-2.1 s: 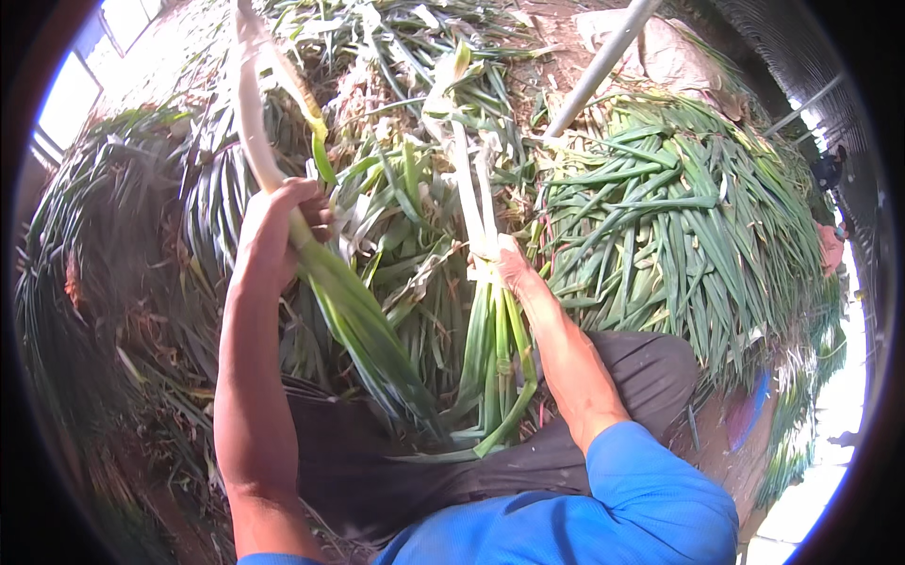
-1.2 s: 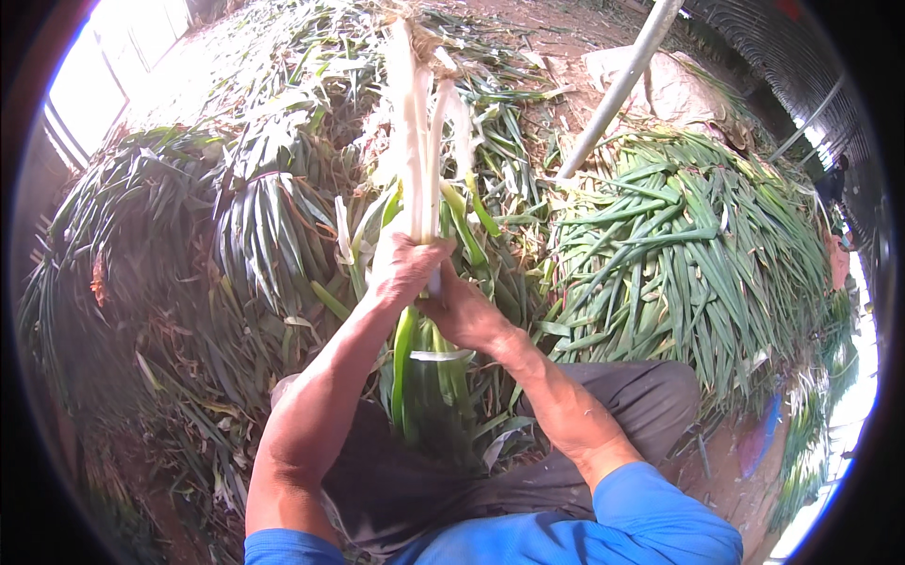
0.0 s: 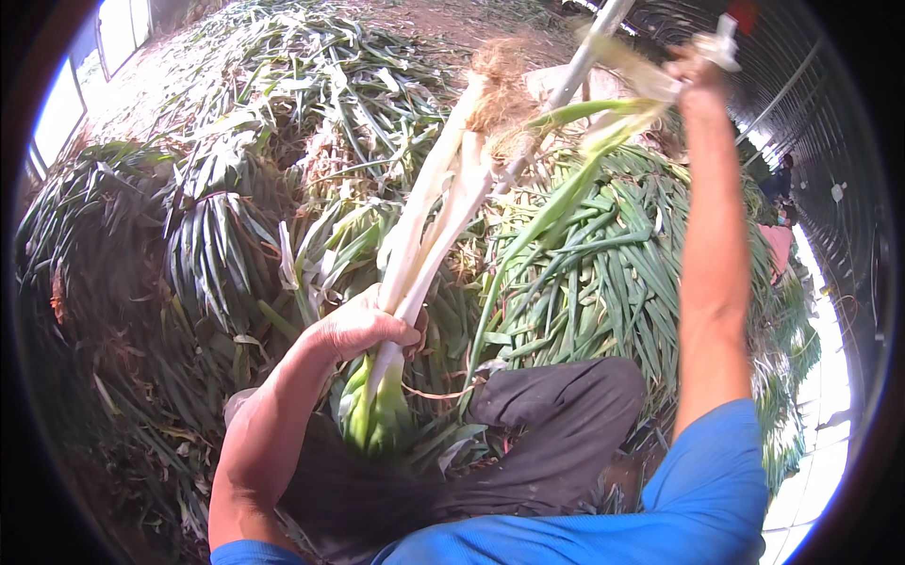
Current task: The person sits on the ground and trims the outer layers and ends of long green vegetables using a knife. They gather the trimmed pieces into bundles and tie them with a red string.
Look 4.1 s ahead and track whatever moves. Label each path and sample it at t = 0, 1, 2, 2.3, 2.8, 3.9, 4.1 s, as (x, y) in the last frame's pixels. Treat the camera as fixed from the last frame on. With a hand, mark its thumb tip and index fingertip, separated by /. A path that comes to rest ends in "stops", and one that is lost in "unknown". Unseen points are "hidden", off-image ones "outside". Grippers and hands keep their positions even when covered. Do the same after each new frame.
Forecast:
bunch of green onions: (400, 294) (377, 260) (405, 270) (412, 275) (414, 272) (433, 276) (439, 294)
left hand: (416, 340)/(422, 329) (407, 274)/(394, 272) (435, 287)/(413, 270) (441, 297)/(420, 283) (430, 295)/(415, 282) (439, 310)/(437, 303) (448, 327)/(444, 319)
right hand: (683, 48)/(675, 54) (462, 49)/(468, 14) (413, 187)/(421, 197) (425, 197)/(423, 208) (479, 162)/(474, 173) (543, 117)/(536, 118) (619, 110)/(617, 103)

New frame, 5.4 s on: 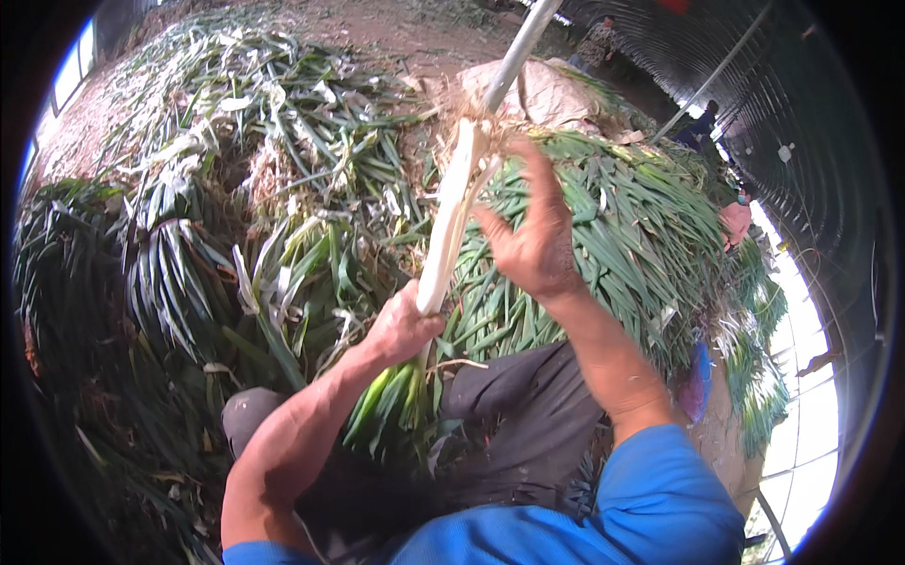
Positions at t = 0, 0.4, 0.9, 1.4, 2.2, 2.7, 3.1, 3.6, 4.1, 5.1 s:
bunch of green onions: (431, 294) (462, 280) (582, 185) (746, 357) hidden hidden hidden hidden hidden hidden
single long green onion: hidden hidden hidden hidden hidden hidden hidden (422, 265) (381, 276) (372, 291)
left hand: (436, 320)/(430, 296) (468, 319)/(461, 290) (369, 255)/(344, 223) (360, 266)/(356, 241) (316, 252)/(301, 223) (290, 276)/(264, 244) (277, 319)/(258, 279) (304, 301)/(290, 272) (390, 295)/(380, 290) (365, 331)/(362, 307)
right hand: (483, 201)/(517, 136) (506, 216)/(496, 213) (665, 223)/(662, 216) (742, 441)/(745, 438) (663, 386)/(659, 381) (412, 310)/(427, 288) (397, 333)/(403, 328) (410, 225)/(408, 230) (398, 230)/(374, 244) (429, 183)/(424, 187)

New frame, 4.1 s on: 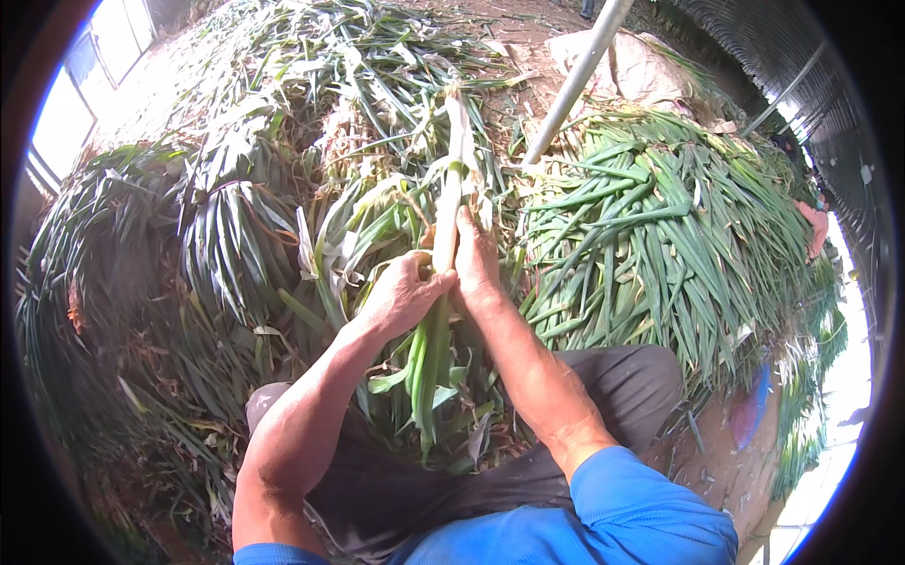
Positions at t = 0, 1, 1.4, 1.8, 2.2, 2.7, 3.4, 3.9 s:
single long green onion: (444, 254) (433, 271) (403, 277) (429, 243) (452, 262) (344, 206) (404, 243) (435, 294)
left hand: (451, 277)/(442, 269) (419, 315)/(420, 288) (380, 311)/(380, 292) (430, 283)/(415, 219) (452, 300)/(450, 284) (356, 221)/(349, 211) (406, 273)/(396, 263) (437, 314)/(431, 299)
right hand: (467, 206)/(440, 218) (504, 156)/(499, 159) (683, 123)/(680, 138) (452, 279)/(441, 256) (471, 270)/(469, 266) (514, 355)/(514, 352) (521, 139)/(533, 149) (546, 277)/(547, 235)

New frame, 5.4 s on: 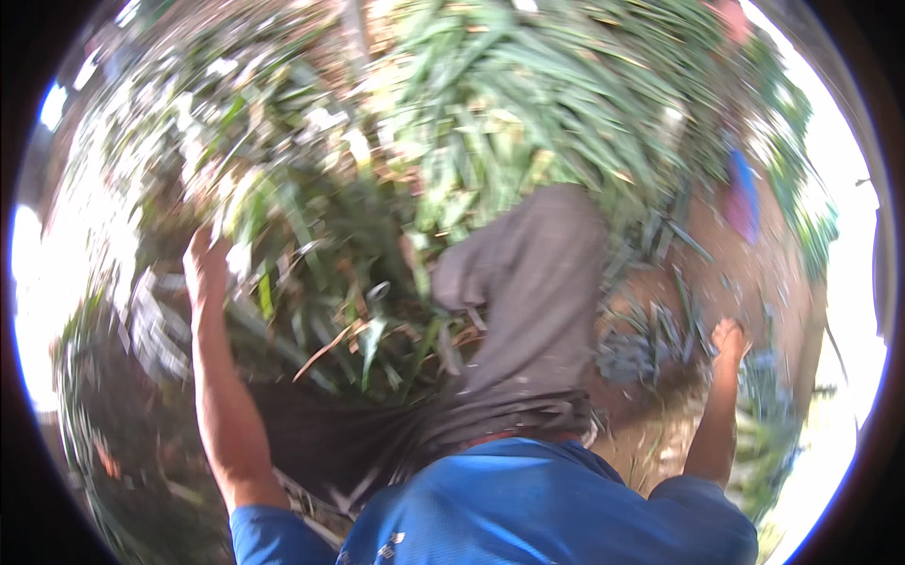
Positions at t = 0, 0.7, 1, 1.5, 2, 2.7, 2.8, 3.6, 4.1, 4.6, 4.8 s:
handful of loose onion leaves: (290, 254) (290, 254) (309, 325) (353, 342) (351, 265) hidden hidden hidden hidden hidden hidden
handful of leaf scraps: hidden hidden hidden hidden hidden hidden hidden hidden (329, 409) (333, 416) (351, 429)
left hand: (223, 239)/(216, 228) (151, 337)/(143, 333) (154, 341)/(144, 337) (161, 327)/(153, 319) (155, 316)/(150, 310) (141, 346)/(134, 341) (130, 363)/(125, 357) (147, 450)/(140, 441) (184, 412)/(173, 412) (177, 386)/(165, 378) (184, 367)/(170, 358)
right hand: (733, 325)/(734, 323) (242, 318)/(219, 279) (303, 349)/(284, 329) (352, 357)/(358, 352) (356, 247)/(349, 261) (178, 120)/(176, 101) (160, 159)/(156, 136) (351, 422)/(311, 402) (354, 406)/(328, 402) (350, 415)/(346, 418) (389, 425)/(383, 432)

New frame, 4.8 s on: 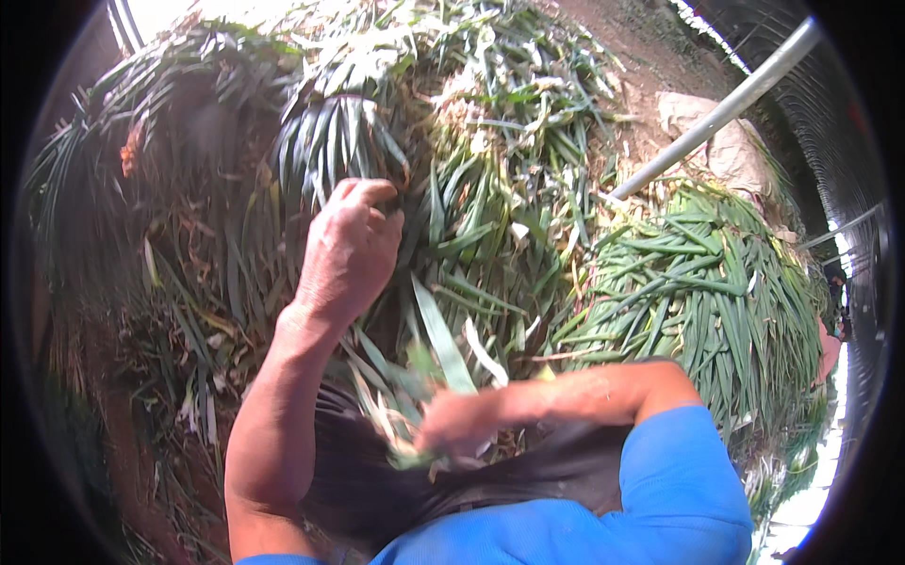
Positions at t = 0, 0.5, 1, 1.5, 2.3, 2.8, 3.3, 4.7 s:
handful of leaf scraps: (413, 417) outside hidden hidden hidden hidden hidden hidden
left hand: (393, 219)/(391, 192) (435, 203)/(430, 177) (397, 240)/(400, 209) (408, 243)/(416, 207) (431, 224)/(433, 191) (452, 215)/(451, 182) (461, 228)/(458, 196) (393, 192)/(387, 172)
right hand: (455, 447)/(442, 446) outside (546, 261)/(581, 245) (512, 291)/(549, 278) (580, 94)/(586, 85) (479, 414)/(490, 369) (475, 440)/(474, 420) (456, 283)/(474, 256)

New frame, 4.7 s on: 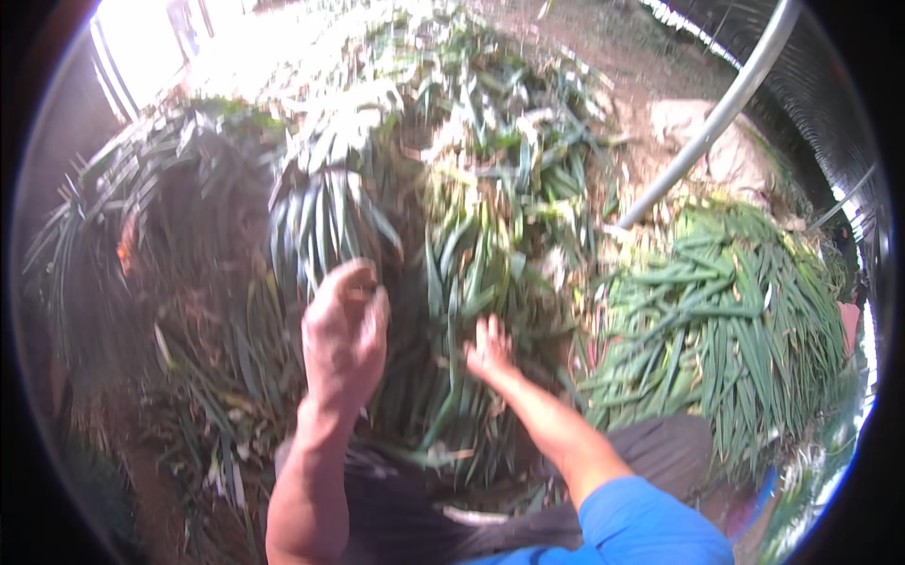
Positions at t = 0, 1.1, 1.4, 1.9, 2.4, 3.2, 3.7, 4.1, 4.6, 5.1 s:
tied bundle of green onions: (474, 275) (478, 291) (515, 295) (507, 293) (478, 311) (518, 333) (495, 291) stops
rusty metal tool: hidden hidden hidden hidden hidden hidden (282, 205) (284, 183) (249, 200) (39, 274)
left hand: (375, 295)/(367, 273) (413, 289)/(408, 264) (431, 285)/(425, 263) (426, 314)/(421, 287) (389, 302)/(384, 285) (484, 347)/(476, 330) (319, 247)/(315, 245) (288, 198)/(274, 202) (212, 238)/(221, 247) (26, 335)/(34, 324)
right hand: (464, 345)/(480, 315) (487, 313)/(498, 311) (556, 301)/(568, 301) (486, 328)/(488, 329) (400, 375)/(403, 374) (479, 387)/(479, 385) (502, 370)/(518, 347) (505, 377)/(522, 353) (501, 372)/(518, 349) (500, 368)/(516, 344)

